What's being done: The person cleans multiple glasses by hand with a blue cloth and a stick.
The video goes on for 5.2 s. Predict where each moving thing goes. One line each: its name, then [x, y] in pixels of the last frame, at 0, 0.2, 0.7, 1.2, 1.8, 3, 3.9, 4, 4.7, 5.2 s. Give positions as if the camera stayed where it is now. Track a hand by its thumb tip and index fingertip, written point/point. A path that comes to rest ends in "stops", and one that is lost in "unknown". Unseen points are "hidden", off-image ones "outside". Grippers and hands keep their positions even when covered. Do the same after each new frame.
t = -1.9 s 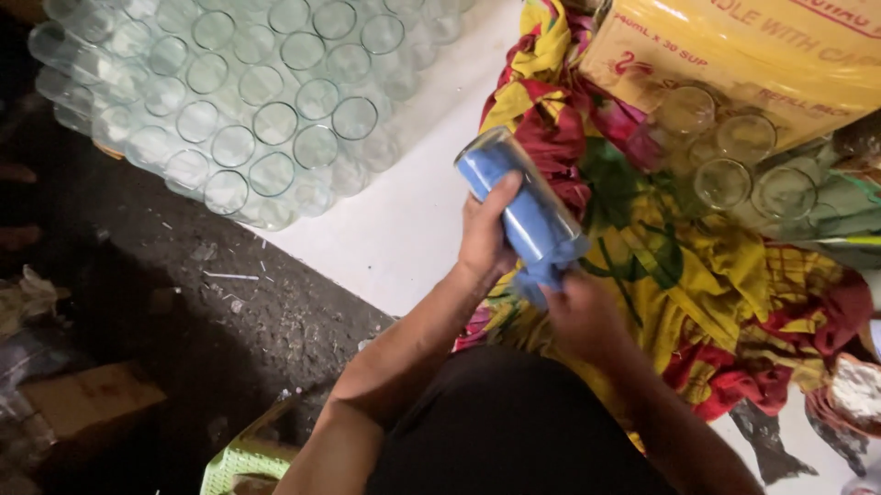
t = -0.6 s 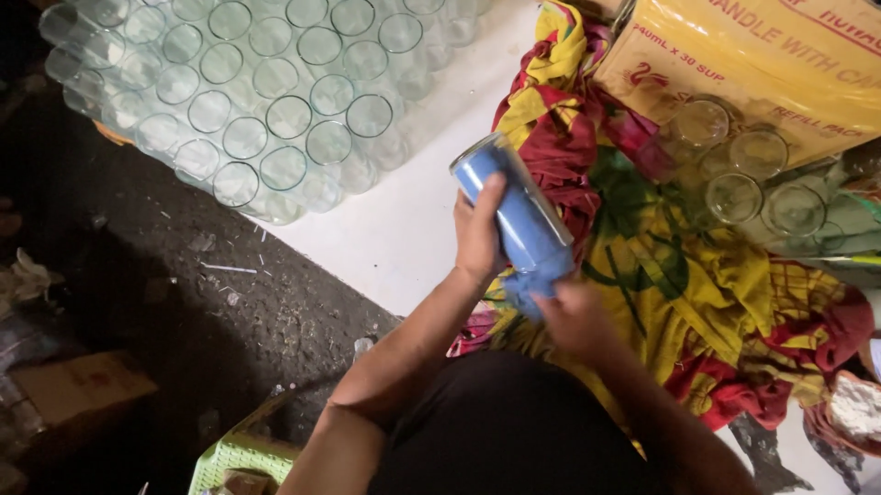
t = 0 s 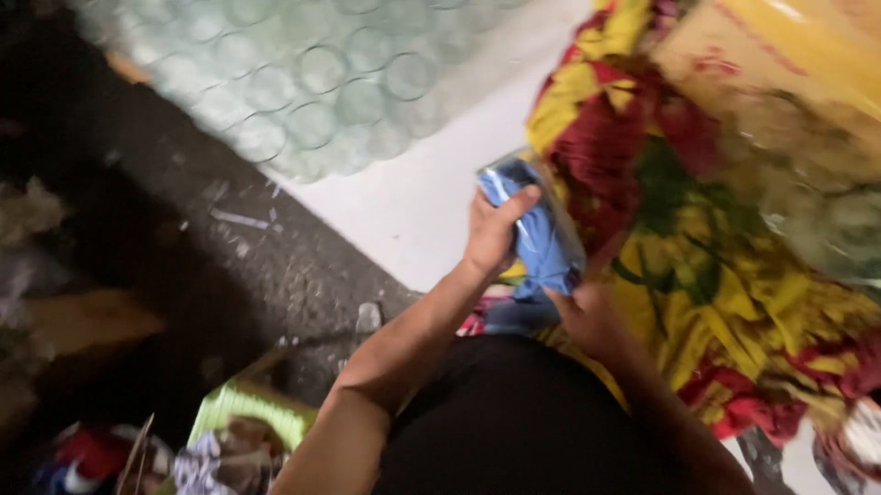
clear drinking glass: [530, 220] [493, 216] [365, 189] [357, 190] [346, 191] stops
clear drinking glass: [830, 231] [830, 231] [830, 231] [830, 231] [830, 231] [577, 262] [573, 257] [571, 248] [611, 188] [595, 250]
blue cloth: [537, 245] [532, 269] [590, 290] [598, 298] [598, 298] [634, 266] [613, 248] [618, 269] [632, 286] [645, 265]
left hand: [545, 184]/[522, 180] [474, 177]/[474, 187] [332, 199]/[370, 196] [309, 204]/[354, 188] [504, 255]/[526, 261] [588, 307]/[595, 247] [593, 295]/[601, 239] [592, 281]/[594, 217] [587, 244]/[598, 176] [607, 286]/[618, 215]
right hand: [549, 286]/[568, 294] [577, 306]/[587, 320] [680, 375]/[675, 362] outside/[832, 460] [785, 256]/[872, 229] [592, 305]/[631, 264] [596, 283]/[605, 266] [618, 303]/[622, 300] [634, 274]/[637, 245] [659, 219]/[694, 184]

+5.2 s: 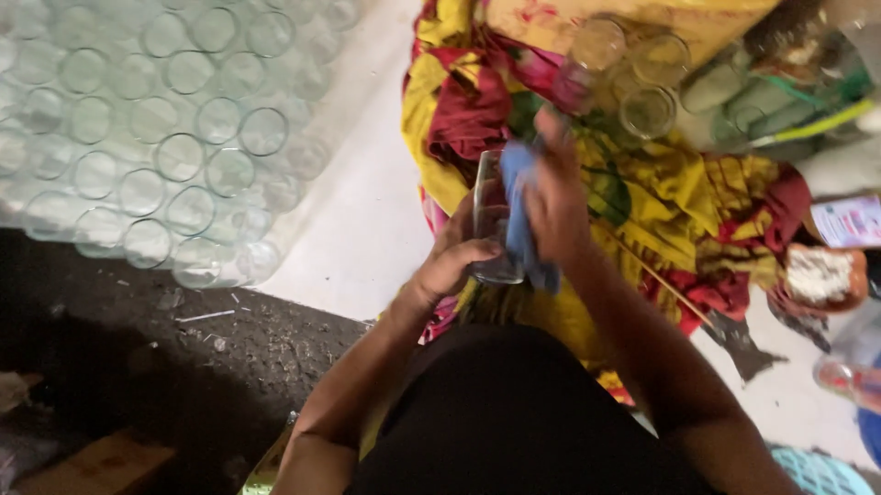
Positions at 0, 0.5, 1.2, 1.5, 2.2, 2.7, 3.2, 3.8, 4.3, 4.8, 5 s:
clear drinking glass: [498, 217] [468, 200] [469, 219] [481, 215] [490, 204] [508, 214] [534, 200] [532, 215] [493, 228] [438, 196] [407, 195]
blue cloth: [526, 217] [496, 228] [471, 212] [515, 189] [502, 208] [485, 222] [514, 210] [513, 221] [469, 203] [481, 172] [478, 223]
thin wooden stick: [650, 269] [650, 269] [650, 269] [650, 269] [650, 269] [650, 269] [650, 269] [650, 269] [650, 269] [650, 269] [621, 249]
left hand: [500, 251]/[491, 181] [450, 208]/[459, 173] [469, 228]/[477, 206] [454, 205]/[447, 186] [454, 216]/[460, 189] [465, 208]/[466, 193] [538, 246]/[480, 166] [511, 254]/[486, 193] [473, 195]/[477, 179] [438, 177]/[425, 156] [411, 197]/[405, 167]
right hand: [523, 170]/[533, 127] [486, 224]/[500, 160] [456, 247]/[483, 182] [485, 203]/[511, 154] [505, 228]/[518, 184] [529, 195]/[536, 183] [541, 202]/[546, 180] [553, 159]/[516, 168] [510, 215]/[513, 188] [491, 252]/[485, 219] [580, 248]/[579, 219]

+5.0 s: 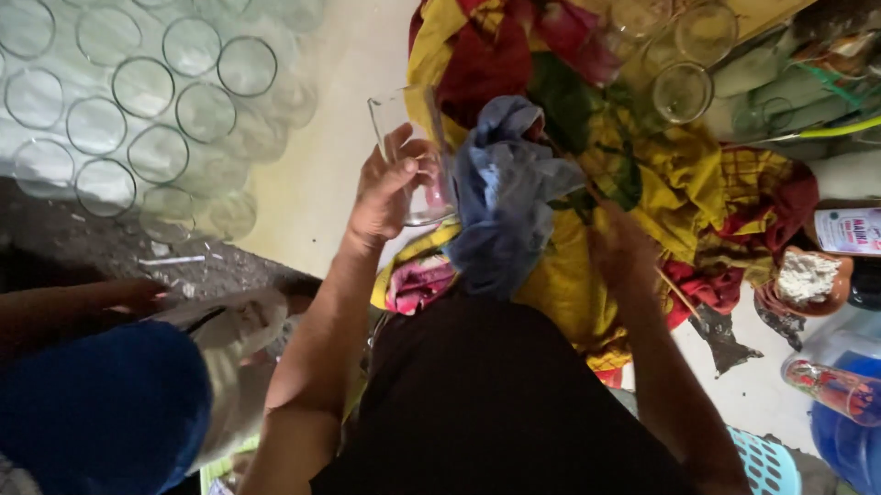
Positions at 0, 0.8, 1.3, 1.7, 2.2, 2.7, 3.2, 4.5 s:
clear drinking glass: [412, 157] [420, 190] [399, 153] [403, 183] [381, 157] [401, 77] [390, 99] [415, 149]
blue cloth: [504, 195] [504, 195] [504, 195] [504, 195] [471, 224] [419, 117] [394, 125] [414, 186]
thin wooden stick: [636, 241] [607, 237] [572, 212] [641, 255] [565, 226] [516, 194] [485, 187] hidden
left hand: [421, 162]/[414, 125] [432, 217]/[447, 153] [382, 166]/[442, 138] [400, 192]/[439, 155] [371, 161]/[428, 141] [398, 146]/[288, 38] [424, 120]/[424, 103] [422, 133]/[392, 96]
right hand: [588, 232]/[592, 202] [639, 258]/[636, 243] [610, 228]/[602, 209] [682, 274]/[676, 266] [614, 248]/[614, 235] [538, 224]/[535, 204] [530, 207]/[532, 181] [450, 226]/[483, 240]

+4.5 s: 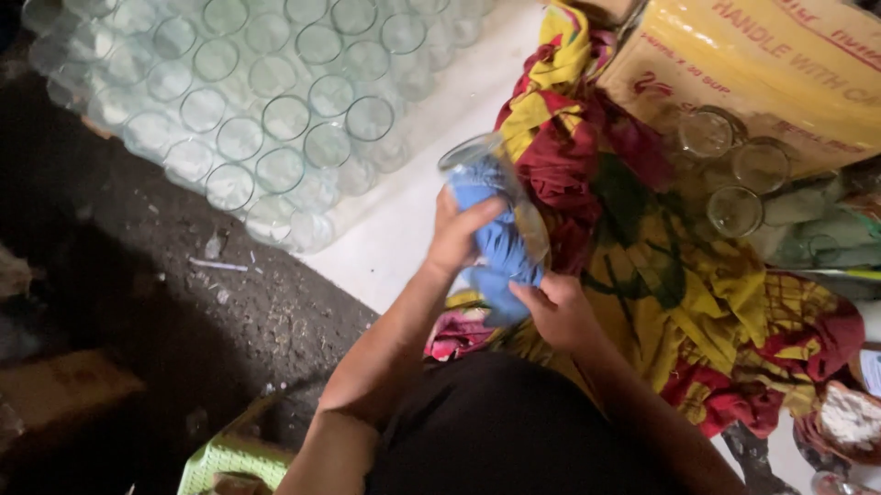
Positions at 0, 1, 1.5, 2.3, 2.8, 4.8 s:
clear drinking glass: [494, 209] [484, 194] [470, 212] [360, 210] [348, 218] [353, 209]
clear drinking glass: [732, 212] [732, 212] [732, 212] [732, 212] [732, 212] [526, 279]
blue cloth: [496, 237] [490, 221] [484, 245] [535, 307] [535, 307] [549, 288]
thin wooden stick: hidden hidden hidden [661, 334] [657, 285] [709, 323]
left hand: [505, 197]/[484, 164] [473, 184]/[465, 179] [469, 197]/[461, 191] [329, 224]/[383, 220] [317, 231]/[374, 211] [557, 287]/[559, 248]
right hand: [507, 281]/[534, 301] [511, 283]/[538, 307] [510, 276]/[523, 289] [694, 354]/[676, 332] [667, 294]/[667, 286] [551, 278]/[564, 230]

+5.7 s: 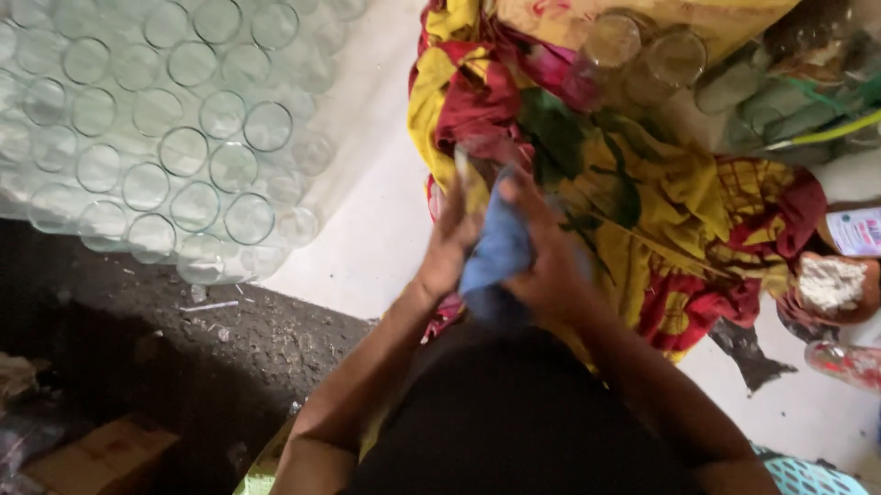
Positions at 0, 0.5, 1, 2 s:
clear drinking glass: [485, 199] [473, 210] [491, 222] [483, 209]
blue cloth: [498, 254] [510, 226] [537, 183] [484, 265]
left hand: [483, 208]/[453, 172] [463, 224]/[436, 171] [476, 211]/[470, 184] [437, 214]/[455, 189]
right hand: [491, 255]/[510, 165] [515, 240]/[525, 186] [546, 138]/[579, 137] [457, 251]/[486, 172]

